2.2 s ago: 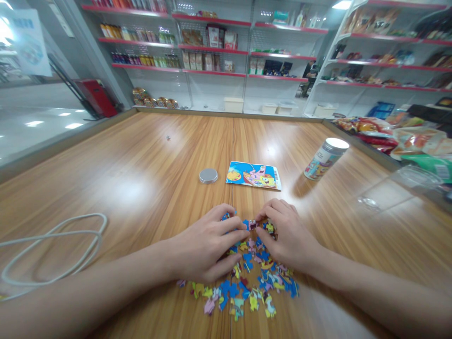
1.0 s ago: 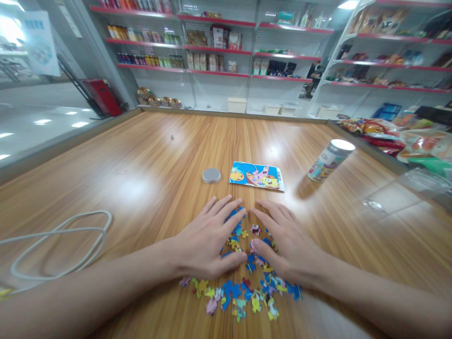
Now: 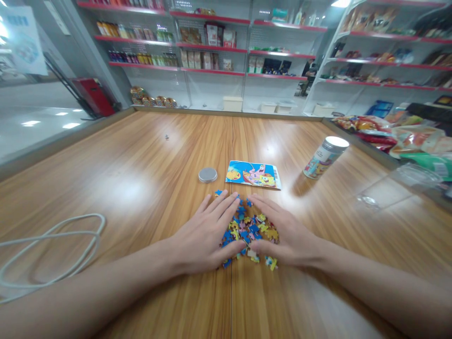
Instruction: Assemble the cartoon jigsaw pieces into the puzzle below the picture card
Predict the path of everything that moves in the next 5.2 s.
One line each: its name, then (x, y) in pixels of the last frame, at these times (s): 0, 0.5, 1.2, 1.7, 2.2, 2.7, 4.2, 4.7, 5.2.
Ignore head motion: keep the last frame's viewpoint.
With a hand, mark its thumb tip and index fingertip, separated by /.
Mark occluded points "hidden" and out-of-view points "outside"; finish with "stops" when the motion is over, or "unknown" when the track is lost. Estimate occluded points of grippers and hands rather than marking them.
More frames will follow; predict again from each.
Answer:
left hand: (245, 247)/(243, 203) (242, 253)/(252, 218) (240, 263)/(256, 250) (244, 260)/(253, 259) (253, 248)/(250, 249) (216, 195)/(214, 194) (238, 241)/(247, 206) (234, 233)/(248, 215) (235, 245)/(252, 226)
right hand: (252, 246)/(249, 199) (262, 218)/(251, 212) (257, 239)/(262, 240) (265, 229)/(265, 227) (262, 249)/(265, 245) (263, 210)/(272, 216) (263, 208)/(260, 206) (263, 209)/(255, 200) (258, 219)/(251, 214)

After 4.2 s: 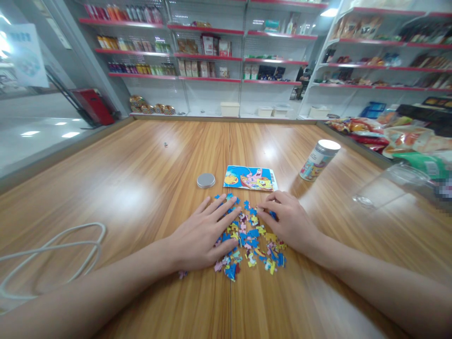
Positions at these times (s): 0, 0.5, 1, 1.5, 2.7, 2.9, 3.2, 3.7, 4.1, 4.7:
pile of cartoon jigsaw pieces: (243, 237) (243, 237) (243, 238) (244, 237) (242, 234) (242, 233) (241, 233) (239, 230) (229, 225) (229, 225)
maroon and pink jigsaw piece: hidden hidden hidden hidden (252, 314) (251, 311) (240, 307) (241, 284) stops
left hand: (237, 245)/(245, 210) (233, 237)/(246, 218) (234, 250)/(250, 229) (238, 273)/(258, 244) (234, 259)/(253, 227) (238, 259)/(254, 226) (238, 252)/(251, 221) (238, 252)/(250, 220) (210, 194)/(213, 204) (226, 229)/(203, 241)
right hand: (261, 211)/(259, 209) (261, 212)/(253, 204) (256, 223)/(249, 217) (256, 221)/(253, 219) (262, 309)/(253, 304) (260, 302)/(253, 299) (258, 325)/(243, 310) (259, 259)/(249, 261) (262, 207)/(256, 207) (250, 260)/(242, 259)

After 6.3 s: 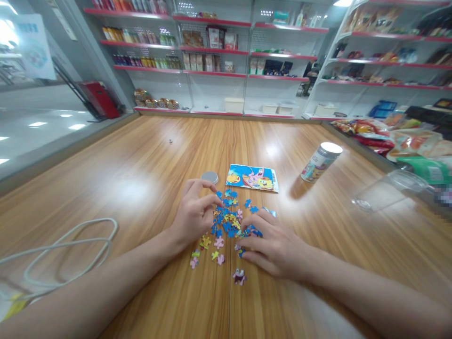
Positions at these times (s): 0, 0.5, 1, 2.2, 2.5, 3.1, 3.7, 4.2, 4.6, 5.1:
maroon and pink jigsaw piece: (239, 277) (241, 270) (235, 261) (236, 263) (236, 263) (237, 264) (240, 264) (239, 264) (243, 264) (243, 263)
left hand: (209, 201)/(222, 208) (225, 278)/(226, 285) (224, 258)/(224, 265) (225, 263)/(217, 272) (224, 263)/(224, 273) (223, 262)/(231, 271) (225, 262)/(227, 270) (227, 264)/(219, 270) (226, 271)/(224, 278) (224, 273)/(217, 278)
right hand: (245, 255)/(240, 249) (245, 255)/(241, 249) (250, 253)/(248, 253) (240, 256)/(239, 249) (244, 247)/(239, 247) (244, 248)/(241, 244) (245, 245)/(238, 247) (244, 250)/(242, 251) (245, 248)/(244, 251) (245, 251)/(248, 257)

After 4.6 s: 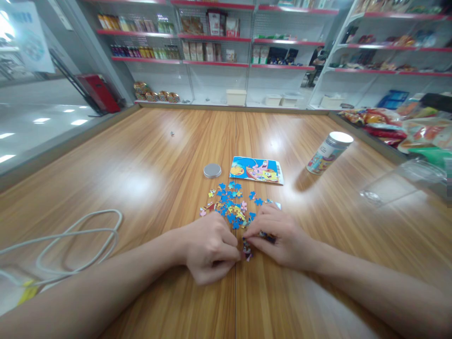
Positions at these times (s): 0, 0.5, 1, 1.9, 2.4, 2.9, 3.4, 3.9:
left hand: (230, 261)/(229, 267) (229, 263)/(222, 267) (227, 265)/(220, 269) (233, 271)/(227, 274) (235, 255)/(232, 262) stops
right hand: (249, 239)/(248, 242) (250, 241)/(253, 247) (251, 240)/(254, 245) (262, 248)/(251, 258) (265, 246)/(255, 257) (267, 247)/(256, 257) (262, 247)/(259, 255) (263, 245)/(257, 252)

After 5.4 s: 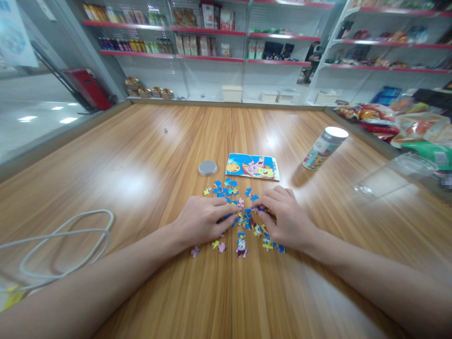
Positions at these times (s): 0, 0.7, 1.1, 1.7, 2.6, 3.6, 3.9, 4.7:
pink and orange jigsaw piece: hidden hidden hidden hidden (197, 222) (190, 210) (193, 211) hidden
left hand: (235, 215)/(239, 211) (234, 216)/(240, 207) (207, 182)/(212, 184) (206, 183)/(210, 191) (196, 221)/(193, 220) (189, 209)/(184, 207) (188, 209)/(182, 210) (214, 231)/(216, 239)
right hand: (261, 211)/(255, 210) (252, 219)/(243, 212) (254, 222)/(245, 219) (250, 255)/(240, 246) (255, 236)/(251, 236) stops

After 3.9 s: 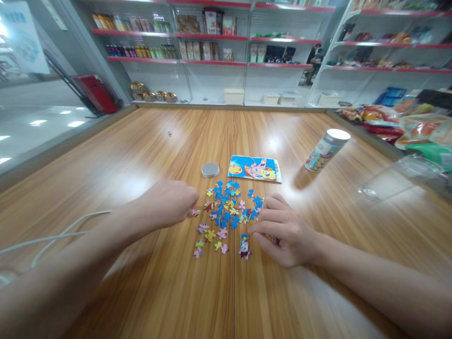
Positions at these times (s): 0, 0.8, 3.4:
left hand: (191, 210)/(185, 211) (217, 232)/(218, 240) (228, 244)/(234, 254)
right hand: (258, 235)/(252, 237) (257, 236)/(253, 239) (286, 254)/(305, 255)

